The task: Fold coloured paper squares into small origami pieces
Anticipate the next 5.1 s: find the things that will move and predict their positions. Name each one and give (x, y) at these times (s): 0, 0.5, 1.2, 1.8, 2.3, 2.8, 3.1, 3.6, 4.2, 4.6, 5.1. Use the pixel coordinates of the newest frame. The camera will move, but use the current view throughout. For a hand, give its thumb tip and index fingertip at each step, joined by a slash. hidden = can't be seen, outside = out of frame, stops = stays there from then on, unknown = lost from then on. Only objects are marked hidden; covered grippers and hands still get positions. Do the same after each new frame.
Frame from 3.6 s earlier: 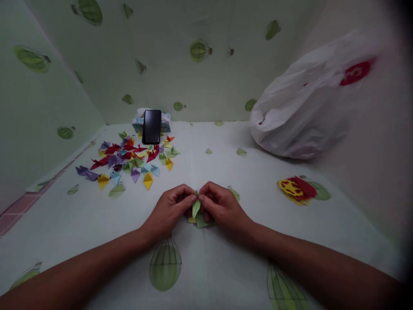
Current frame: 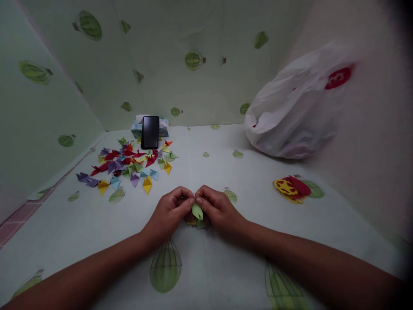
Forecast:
green origami paper: (197, 211) (196, 213) (197, 212) (197, 212) (194, 215) (198, 205) (194, 206) (195, 206) (190, 199) (192, 194) (195, 194)
left hand: (198, 199)/(194, 203) (197, 199)/(193, 204) (196, 197)/(194, 205) (198, 202)/(194, 206) (198, 202)/(194, 207) (199, 201)/(196, 200) (197, 200)/(192, 201) (196, 201)/(192, 199) (190, 196)/(189, 195) (189, 192)/(186, 188) (188, 199)/(191, 199)
right hand: (195, 200)/(199, 206) (195, 201)/(198, 207) (196, 201)/(199, 206) (196, 200)/(199, 205) (197, 197)/(201, 206) (201, 195)/(203, 200) (198, 198)/(200, 201) (196, 200)/(199, 199) (194, 200)/(194, 203) (194, 195)/(199, 201) (196, 196)/(198, 188)

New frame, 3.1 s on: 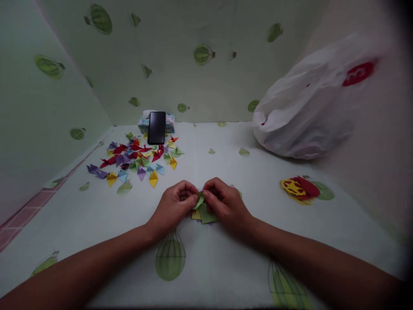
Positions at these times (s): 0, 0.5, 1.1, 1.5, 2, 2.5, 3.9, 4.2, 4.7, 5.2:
green origami paper: (199, 201) (200, 201) (195, 194) (198, 189) stops
left hand: (203, 195)/(197, 196) (202, 196)/(198, 194) (196, 190)/(194, 190) (195, 186)/(192, 182) (194, 193)/(196, 194) (194, 187)/(193, 180) (198, 194)/(195, 190) (201, 196)/(198, 191) (201, 194)/(197, 196) (200, 194)/(194, 196)
right hand: (203, 193)/(205, 196) (201, 195)/(204, 194) (199, 195)/(200, 197) (200, 190)/(204, 196) (202, 191)/(204, 183) (206, 195)/(203, 196) (205, 196)/(203, 197) (204, 194)/(203, 196) (202, 195)/(206, 199) (203, 194)/(207, 198)

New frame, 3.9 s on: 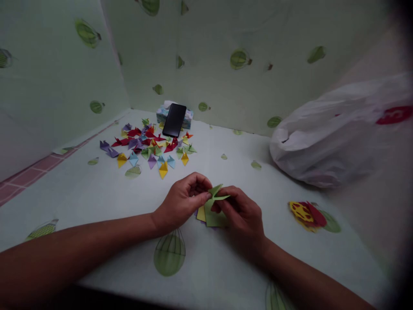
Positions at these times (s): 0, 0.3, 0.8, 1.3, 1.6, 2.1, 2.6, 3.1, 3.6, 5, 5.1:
green origami paper: (216, 194) (217, 191) (216, 191) (215, 191) (214, 191) (214, 193) (214, 194) (213, 206) (214, 208) (214, 193) (214, 193)
left hand: (213, 195)/(210, 190) (216, 198)/(213, 192) (216, 196)/(210, 197) (215, 196)/(207, 196) (215, 194)/(210, 193) (214, 193)/(209, 195) (214, 195)/(209, 195) (214, 199)/(210, 203) (216, 203)/(210, 206) (213, 196)/(208, 192) (214, 196)/(208, 191)

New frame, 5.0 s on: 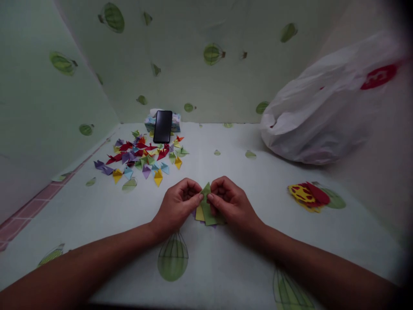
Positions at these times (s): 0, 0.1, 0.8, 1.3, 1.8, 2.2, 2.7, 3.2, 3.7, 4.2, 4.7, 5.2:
green origami paper: (206, 193) (206, 193) (207, 191) (210, 192) (211, 197) (212, 204) (207, 193) (208, 196) (208, 200) (207, 199) (206, 190) (206, 188)
left hand: (206, 195)/(200, 193) (206, 196)/(200, 192) (202, 195)/(201, 195) (201, 196)/(204, 196) (201, 199)/(205, 202) (201, 201)/(204, 205) (205, 197)/(201, 199) (209, 197)/(203, 199) (210, 200)/(203, 202) (210, 200)/(203, 200) (206, 190)/(201, 192) (205, 188)/(203, 190)
right hand: (207, 195)/(213, 195) (207, 195)/(213, 193) (207, 197)/(212, 197) (207, 195)/(208, 195) (207, 200)/(209, 199) (211, 202)/(208, 203) (208, 197)/(213, 206) (209, 195)/(213, 204) (209, 196)/(214, 207) (209, 192)/(213, 201) (210, 186)/(212, 189) (206, 191)/(207, 188)

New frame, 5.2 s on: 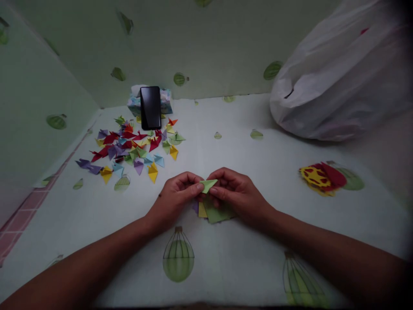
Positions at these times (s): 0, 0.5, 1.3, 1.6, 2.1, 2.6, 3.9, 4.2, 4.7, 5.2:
green origami paper: (208, 185) (207, 189) (208, 191) (219, 201) (204, 192) (205, 200) (202, 194) stops
left hand: (206, 186)/(204, 187) (208, 190)/(201, 192) (208, 190)/(205, 192) (222, 206)/(212, 205) (204, 193)/(196, 188) (205, 203)/(195, 196) (196, 200)/(193, 199) (199, 202)/(199, 192) (205, 206)/(218, 195) (201, 201)/(200, 182)
right hand: (208, 190)/(208, 186) (208, 191)/(211, 191) (208, 197)/(215, 195) (217, 205)/(225, 209) (210, 197)/(209, 191) (211, 205)/(211, 203) (208, 203)/(211, 200) (205, 202)/(213, 205) stops

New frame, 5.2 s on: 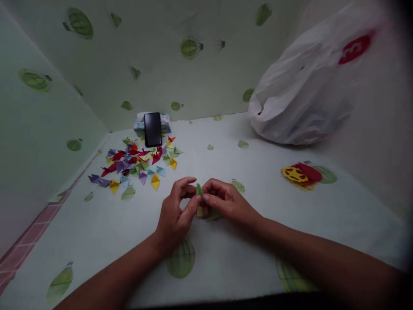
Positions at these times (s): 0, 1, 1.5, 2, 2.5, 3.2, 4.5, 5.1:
left hand: (197, 196)/(195, 181) (195, 189)/(196, 193) (193, 190)/(191, 189) (197, 196)/(200, 194) (195, 197)/(201, 198) (196, 198)/(200, 200) (201, 193)/(199, 198) (204, 195)/(207, 206)

